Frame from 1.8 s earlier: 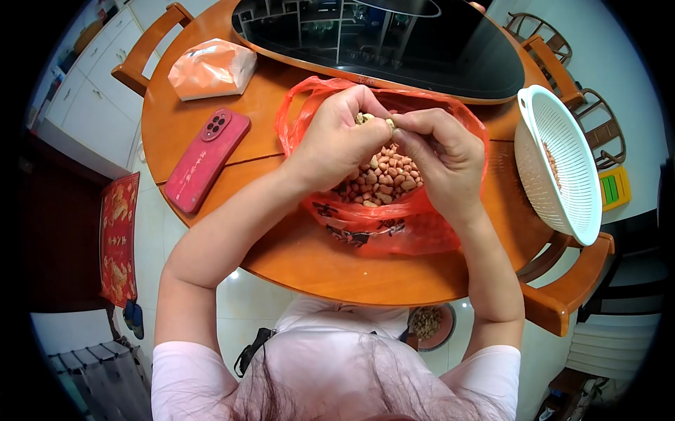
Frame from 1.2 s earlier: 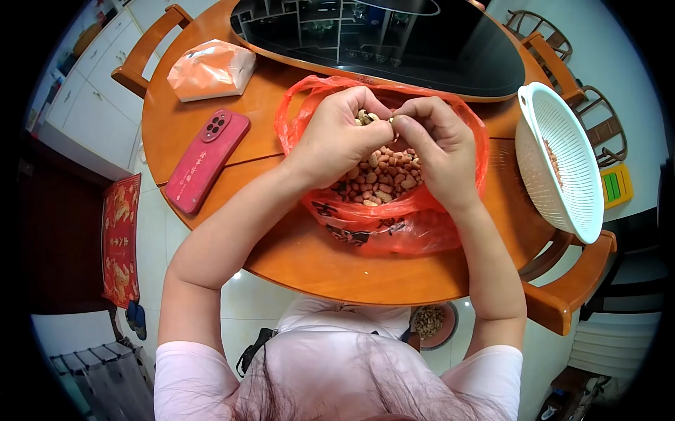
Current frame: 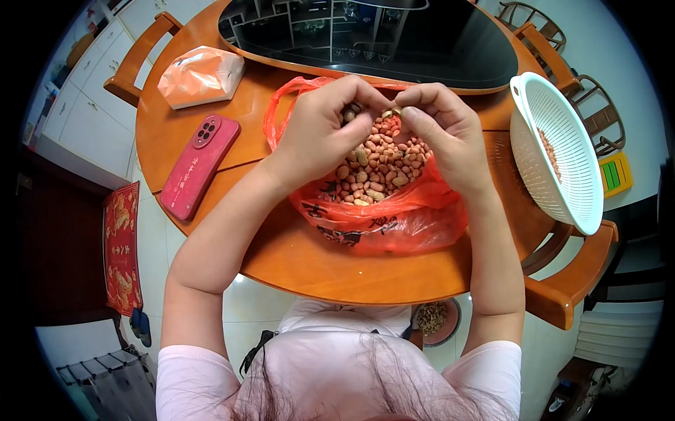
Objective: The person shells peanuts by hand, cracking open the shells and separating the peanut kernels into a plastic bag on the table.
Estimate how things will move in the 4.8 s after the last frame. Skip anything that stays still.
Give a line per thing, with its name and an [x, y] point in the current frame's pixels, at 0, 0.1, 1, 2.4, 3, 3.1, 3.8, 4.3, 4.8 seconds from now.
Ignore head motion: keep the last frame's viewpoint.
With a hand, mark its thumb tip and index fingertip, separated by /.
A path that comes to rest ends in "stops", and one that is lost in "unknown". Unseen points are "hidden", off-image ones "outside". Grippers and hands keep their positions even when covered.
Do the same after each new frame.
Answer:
handful of empty peanut shells: [351, 112] [348, 108] [349, 110] [350, 130] [332, 117] [333, 116] [343, 108] stops
peanut pod: hidden hidden hidden hidden [383, 119] [390, 113] [383, 106] [374, 113] [370, 122]
left hand: [374, 115]/[379, 105] [374, 110]/[383, 109] [379, 114]/[388, 100] [360, 83]/[372, 108] [353, 82]/[363, 91] [366, 95]/[373, 99] [379, 106]/[386, 107] [371, 112]/[366, 113] [369, 114]/[362, 114]
right hand: [407, 113]/[400, 103] [408, 111]/[400, 99] [412, 106]/[406, 92] [403, 106]/[404, 92] [380, 127]/[386, 117] [384, 122]/[392, 110] [391, 116]/[386, 101] [379, 127]/[380, 109] [375, 128]/[375, 116]

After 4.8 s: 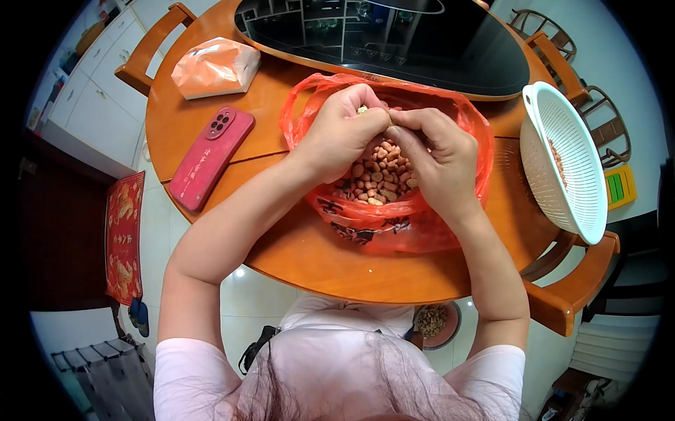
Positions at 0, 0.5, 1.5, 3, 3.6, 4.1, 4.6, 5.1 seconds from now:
peanut pod: [389, 122] [397, 111] [394, 109] hidden hidden [393, 124] [407, 118] [388, 104]
left hand: [388, 114]/[382, 114] [396, 110]/[388, 108] [389, 106]/[389, 108] [392, 124]/[391, 121] [393, 130]/[389, 125] [388, 124]/[386, 120] [391, 123]/[394, 113] [382, 109]/[380, 101]
right hand: [395, 129]/[395, 116] [407, 120]/[399, 106] [405, 117]/[397, 106] [399, 126]/[396, 113] [400, 136]/[391, 123] [401, 124]/[390, 117] [424, 113]/[412, 105] [416, 125]/[406, 106]

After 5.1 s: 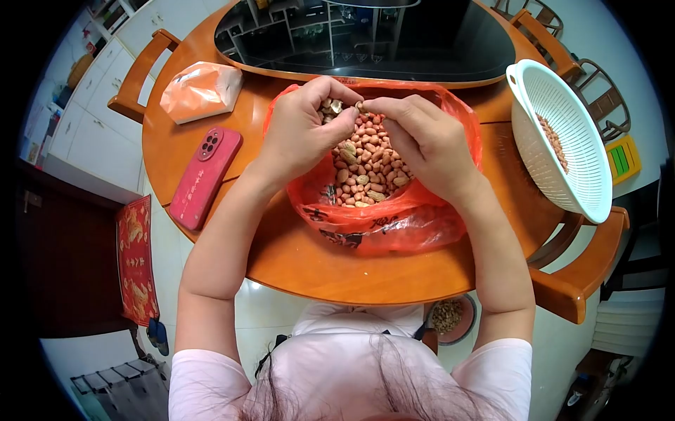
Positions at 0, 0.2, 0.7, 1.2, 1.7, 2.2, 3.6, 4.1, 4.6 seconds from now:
handful of empty peanut shells: [331, 108] [327, 105] [328, 107] [336, 116] [344, 125] [352, 134] [351, 131] [354, 133] hidden
peanut pod: [360, 106] [359, 103] [376, 105] [393, 108] [408, 111] [412, 111] hidden hidden hidden
left hand: [355, 111]/[353, 104] [352, 107]/[350, 99] [354, 108]/[354, 103] [367, 151]/[369, 138] [365, 116]/[370, 121] [365, 106]/[371, 120] [345, 92]/[377, 106] [349, 85]/[375, 109] [531, 239]/[526, 239]
right hand: [390, 123]/[376, 105] [392, 126]/[376, 108] [397, 128]/[378, 112] [415, 104]/[404, 97] [413, 102]/[396, 96] [417, 96]/[399, 89] [415, 97]/[403, 81] [449, 70]/[414, 67] [531, 205]/[479, 157]

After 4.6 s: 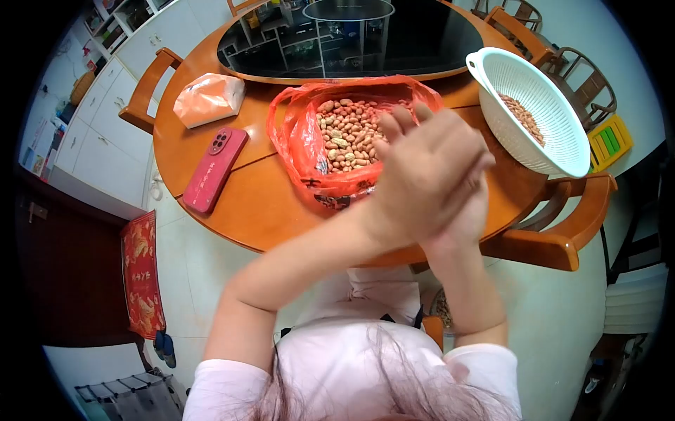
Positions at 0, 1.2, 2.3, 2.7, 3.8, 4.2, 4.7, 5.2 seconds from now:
peanut pod: hidden hidden hidden hidden [333, 148] [333, 148] [348, 108] [350, 102]
left hand: [479, 161]/[471, 157] [376, 158]/[398, 153] [339, 186]/[339, 172] [334, 202]/[331, 194] [309, 174]/[311, 127] [314, 178]/[327, 133] [335, 135]/[335, 107] [346, 110]/[351, 102]
right hand: [480, 142]/[426, 112] [494, 300]/[483, 295] [434, 148]/[432, 146] [430, 173]/[429, 163] [381, 163]/[364, 133] [352, 139]/[353, 126] [357, 114]/[353, 107] [355, 116]/[359, 109]

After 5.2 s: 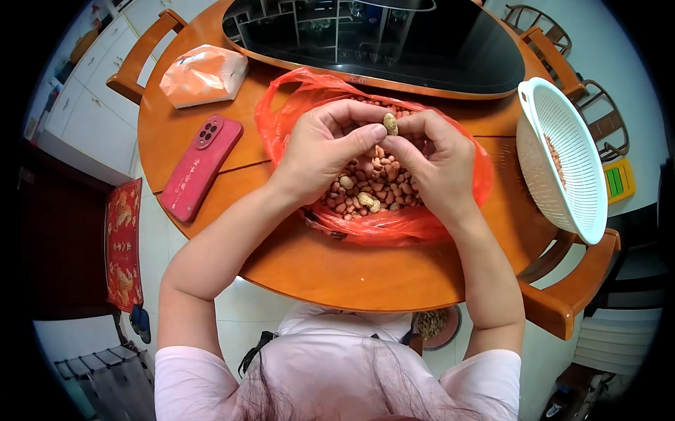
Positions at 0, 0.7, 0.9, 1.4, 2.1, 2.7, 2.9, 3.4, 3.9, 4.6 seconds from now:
peanut pod: [390, 124] [386, 129] [390, 128] [393, 138] [384, 141] [392, 159] [392, 159] [390, 150] [411, 127] [402, 128]
left hand: [379, 131]/[386, 119] [374, 129]/[381, 125] [374, 130]/[383, 125] [376, 129]/[390, 122] [375, 132]/[382, 127] [380, 143]/[380, 150] [382, 141]/[382, 149] [373, 129]/[375, 140] [362, 117]/[367, 121] [357, 120]/[364, 114]
right hand: [387, 138]/[394, 129] [390, 139]/[397, 127] [391, 137]/[396, 122] [393, 144]/[392, 135] [388, 153]/[399, 135] [390, 165]/[407, 154] [390, 164]/[407, 156] [392, 155]/[410, 151] [416, 135]/[415, 116] [414, 137]/[412, 113]

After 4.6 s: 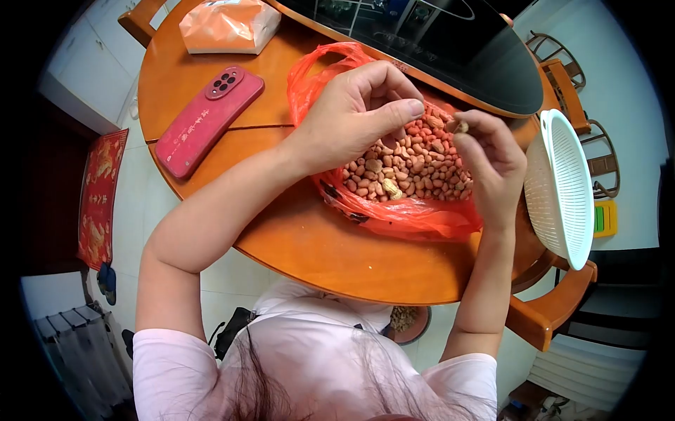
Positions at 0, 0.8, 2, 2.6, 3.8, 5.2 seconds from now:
peanut pod: hidden hidden [430, 109] [416, 122] [406, 140] [409, 138]
left hand: [415, 106]/[419, 102] [392, 60]/[391, 82] [399, 103]/[409, 106] [411, 119]/[406, 118] [399, 137]/[398, 129] [407, 135]/[395, 130]
right hand: [457, 137]/[460, 114] [417, 149]/[419, 142] [428, 119]/[437, 104] [417, 133]/[417, 111] [399, 152]/[410, 129] [409, 149]/[413, 129]

